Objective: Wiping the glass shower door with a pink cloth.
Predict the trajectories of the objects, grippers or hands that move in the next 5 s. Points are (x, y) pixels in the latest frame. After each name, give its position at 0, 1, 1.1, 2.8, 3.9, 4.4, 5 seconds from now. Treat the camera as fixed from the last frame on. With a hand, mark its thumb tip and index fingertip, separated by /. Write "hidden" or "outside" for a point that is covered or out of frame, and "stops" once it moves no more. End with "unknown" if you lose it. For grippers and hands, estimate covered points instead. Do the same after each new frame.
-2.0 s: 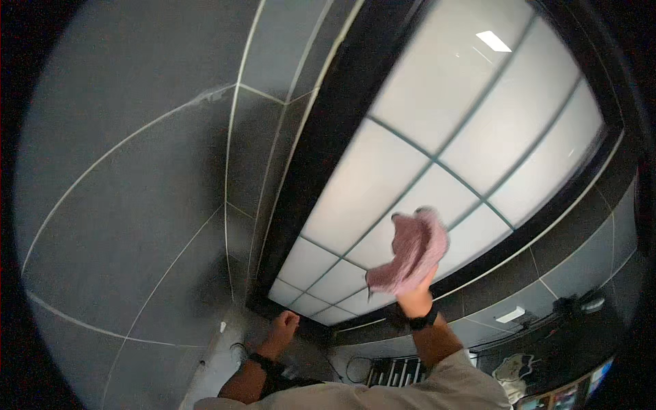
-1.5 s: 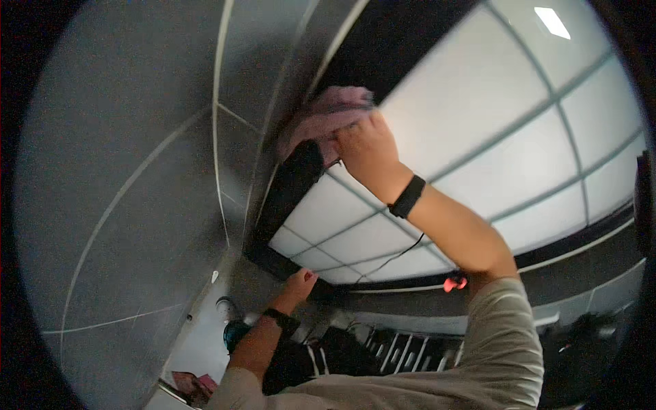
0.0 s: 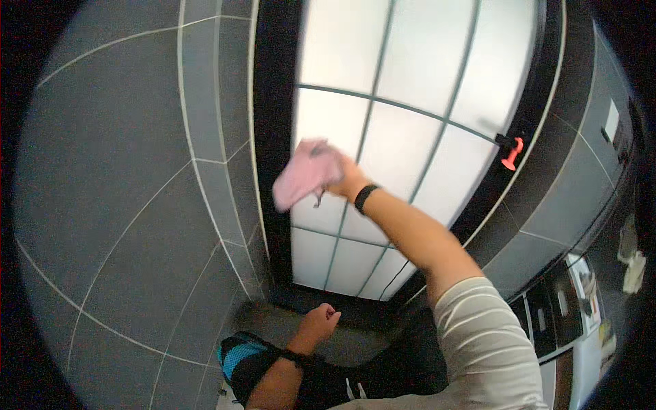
pink cloth: (306, 172) (440, 97) (452, 92) (451, 244) (469, 211) (311, 166) (294, 262)
left hand: (339, 314)/(331, 313) (339, 318)/(331, 316) (338, 319)/(331, 317) (346, 326)/(339, 321) (358, 327)/(351, 321) (369, 323)/(361, 318) (350, 320)/(347, 316)
right hand: (312, 175)/(308, 159) (440, 124)/(446, 112) (451, 119)/(458, 111) (446, 228)/(457, 228) (435, 216)/(432, 218) (295, 149)/(290, 142) (296, 265)/(294, 263)

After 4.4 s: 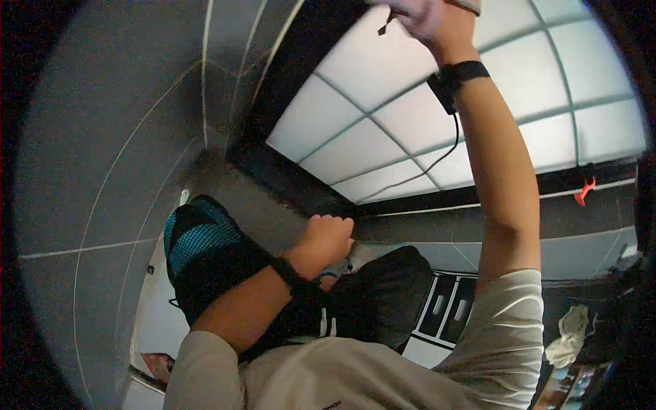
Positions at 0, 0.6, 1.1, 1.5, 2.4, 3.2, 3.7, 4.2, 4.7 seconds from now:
pink cloth: (420, 12) (271, 120) (301, 176) (397, 202) (411, 137) (371, 139) (460, 69) (325, 147) (464, 160)
left hand: (350, 243)/(342, 232) (327, 229)/(324, 220) (327, 219)/(326, 215) (363, 234)/(356, 225) (348, 236)/(342, 227) (365, 218)/(357, 210) (369, 233)/(361, 224) (368, 232)/(366, 226) (376, 231)/(368, 221)
right hand: outside (272, 124)/(271, 121) (297, 183)/(296, 184) (376, 202)/(369, 201) (427, 154)/(429, 138) (382, 146)/(378, 140) (445, 60)/(454, 46) (342, 151)/(336, 147) (465, 167)/(468, 157)

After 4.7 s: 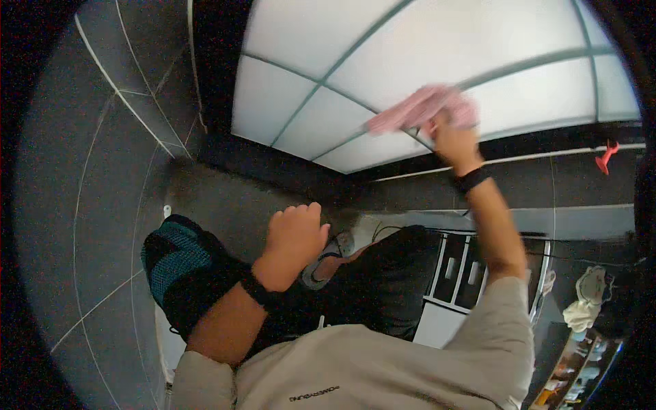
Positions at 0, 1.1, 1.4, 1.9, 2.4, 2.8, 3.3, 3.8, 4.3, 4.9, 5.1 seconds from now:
pink cloth: (422, 109) (240, 128) (257, 144) (353, 173) (452, 112) (515, 159) (386, 202) (338, 191) (354, 200) (380, 205) (351, 199)
black-framed frosted glass door: (420, 61) (420, 61) (420, 61) (420, 61) (420, 61) (420, 61) (420, 61) (420, 61) outside outside outside
left hand: (324, 227)/(312, 218) (315, 230)/(304, 219) (300, 228)/(287, 223) (330, 229)/(317, 221) (327, 228)/(316, 215) (400, 155)/(395, 128) (546, 121)/(564, 112) (559, 110)/(585, 106) (588, 126)/(569, 102) (585, 119)/(561, 109) (583, 118)/(559, 111)
right hand: (427, 117)/(426, 104) (245, 124)/(236, 121) (260, 160)/(249, 152) (355, 176)/(342, 165) (472, 135)/(465, 112) (505, 176)/(535, 161) (389, 204)/(389, 192) (364, 189)/(361, 183) (368, 205)/(366, 200) (390, 200)/(384, 193) (383, 188)/(379, 180)

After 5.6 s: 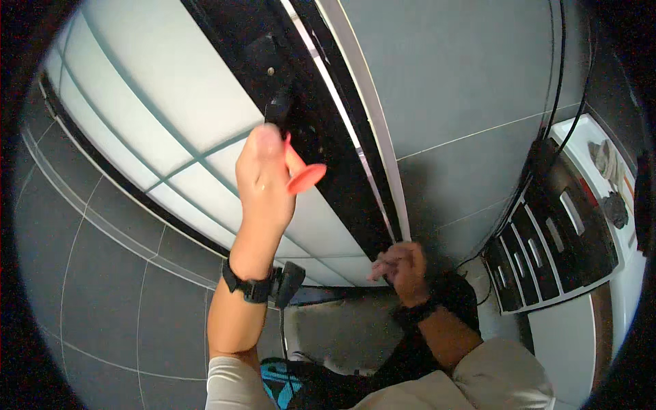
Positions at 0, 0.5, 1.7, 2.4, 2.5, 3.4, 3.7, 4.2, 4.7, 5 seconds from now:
pink cloth: (384, 268) (316, 329) hidden outside outside outside (110, 347) (136, 235) (244, 265) (150, 282)
black-framed frosted glass door: (190, 164) (147, 245) (150, 298) (172, 380) (171, 376) (143, 354) stops
left hand: (265, 127)/(287, 152) (148, 368)/(157, 337) outside/(158, 402) outside outside outside outside outside outside outside
right hand: (390, 255)/(386, 253) (335, 329)/(328, 331) (268, 359)/(257, 355) outside/(215, 406) outside/(209, 405) outside (121, 356)/(102, 340) (140, 248)/(133, 226) (234, 268)/(232, 261) (157, 302)/(150, 293)

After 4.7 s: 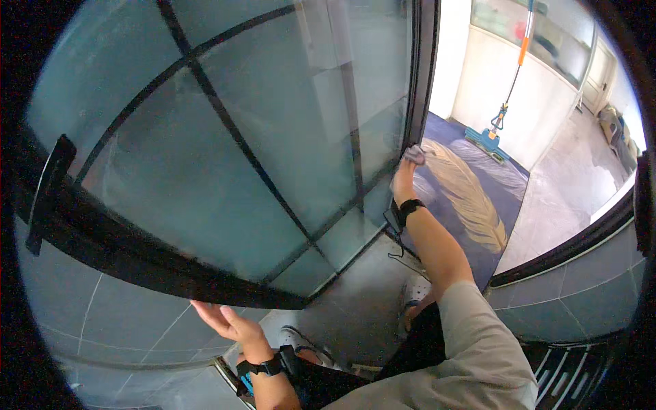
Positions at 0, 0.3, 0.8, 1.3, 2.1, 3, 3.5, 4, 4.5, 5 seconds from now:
pink cloth: (414, 156) (358, 63) (110, 207) (243, 270) (335, 272) (426, 40) (184, 192) (418, 68) (209, 164) (330, 96)
left hand: (220, 307)/(191, 297) (228, 313)/(195, 299) (221, 291)/(192, 278) (197, 313)/(192, 311) (252, 309)/(230, 300) (264, 302)/(245, 295) (259, 299)/(241, 294) (265, 298)/(247, 294) stops
right hand: (403, 149)/(404, 141) (333, 91)/(334, 74) (132, 251)/(99, 240) (247, 285)/(231, 288) (336, 287)/(332, 284) (360, 46)/(360, 15) (173, 214)/(144, 207) (399, 44)/(399, 42) (201, 183)/(200, 167) (341, 88)/(338, 89)

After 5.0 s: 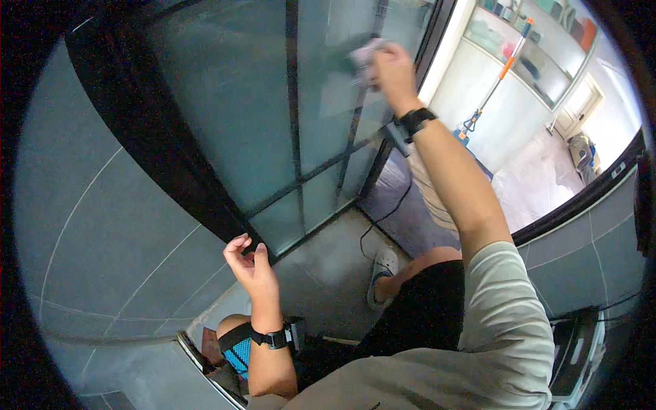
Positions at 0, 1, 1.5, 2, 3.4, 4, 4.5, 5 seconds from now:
pink cloth: (367, 57) (395, 97) (250, 166) (393, 111) (294, 172) (351, 142) (302, 183) (347, 165)
left hand: (263, 243)/(246, 236) (260, 245)/(245, 238) (253, 245)/(237, 238) (259, 247)/(248, 240) (283, 250)/(274, 241) (288, 241)/(278, 229) (271, 242)/(263, 238) (280, 235)/(272, 229)
right hand: (379, 54)/(374, 55) (398, 82)/(394, 87) (241, 173)/(242, 167) (402, 97)/(394, 96) (276, 181)/(277, 180) (359, 131)/(353, 135) (298, 188)/(301, 185) (359, 153)/(358, 149)

